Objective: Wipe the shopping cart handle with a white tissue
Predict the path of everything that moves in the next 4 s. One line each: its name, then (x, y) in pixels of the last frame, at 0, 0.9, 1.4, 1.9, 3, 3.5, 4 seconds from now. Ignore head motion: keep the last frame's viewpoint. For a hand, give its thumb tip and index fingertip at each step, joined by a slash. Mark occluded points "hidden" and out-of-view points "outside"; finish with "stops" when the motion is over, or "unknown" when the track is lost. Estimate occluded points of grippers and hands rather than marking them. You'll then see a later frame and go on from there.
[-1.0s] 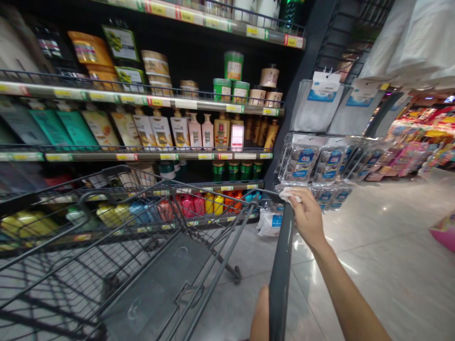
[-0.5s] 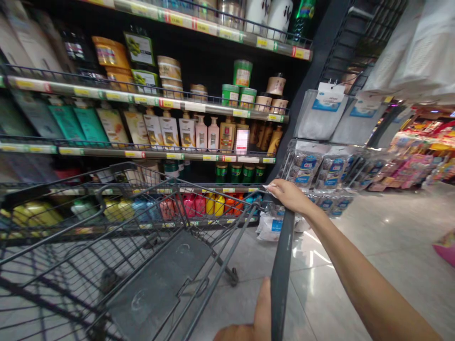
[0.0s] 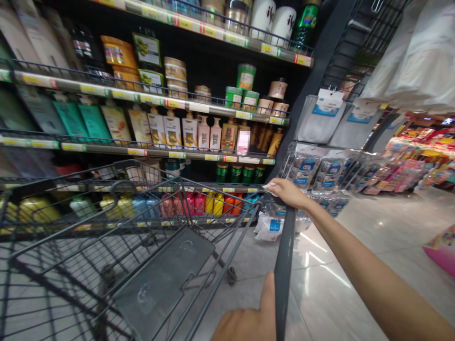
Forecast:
white tissue: (269, 188) (299, 248) (284, 340) (293, 330) hidden hidden (291, 295)
gray wire shopping cart: hidden (175, 262) (179, 260) (178, 266) (162, 274) (168, 267) (175, 260)
right hand: (266, 188)/(265, 192) (301, 265)/(301, 237) outside outside/(284, 326) unknown

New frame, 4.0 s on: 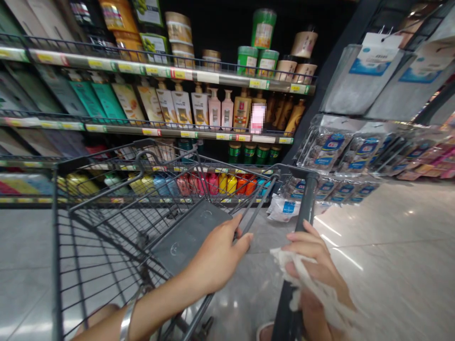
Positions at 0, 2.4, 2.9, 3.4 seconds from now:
white tissue: (307, 279) (229, 263) (268, 183) (264, 193)
right hand: (297, 264)/(286, 265) (238, 291)/(222, 279) (274, 196)/(264, 182) (269, 209)/(260, 197)

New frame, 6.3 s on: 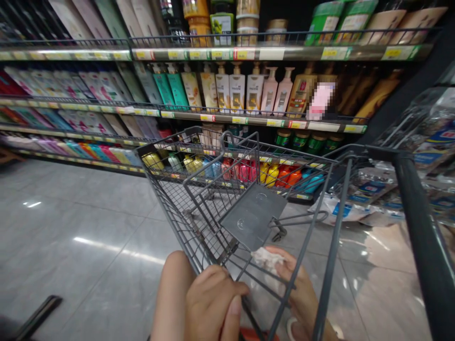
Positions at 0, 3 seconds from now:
left hand: (232, 298)/(248, 299) (223, 316)/(245, 317)

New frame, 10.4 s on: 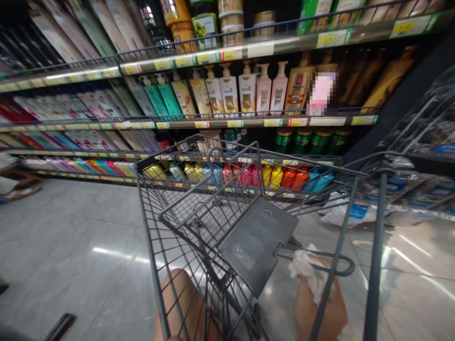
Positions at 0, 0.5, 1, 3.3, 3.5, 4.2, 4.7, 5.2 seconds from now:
white tissue: hidden hidden (301, 233) hidden hidden (334, 207) (319, 206) (308, 211)

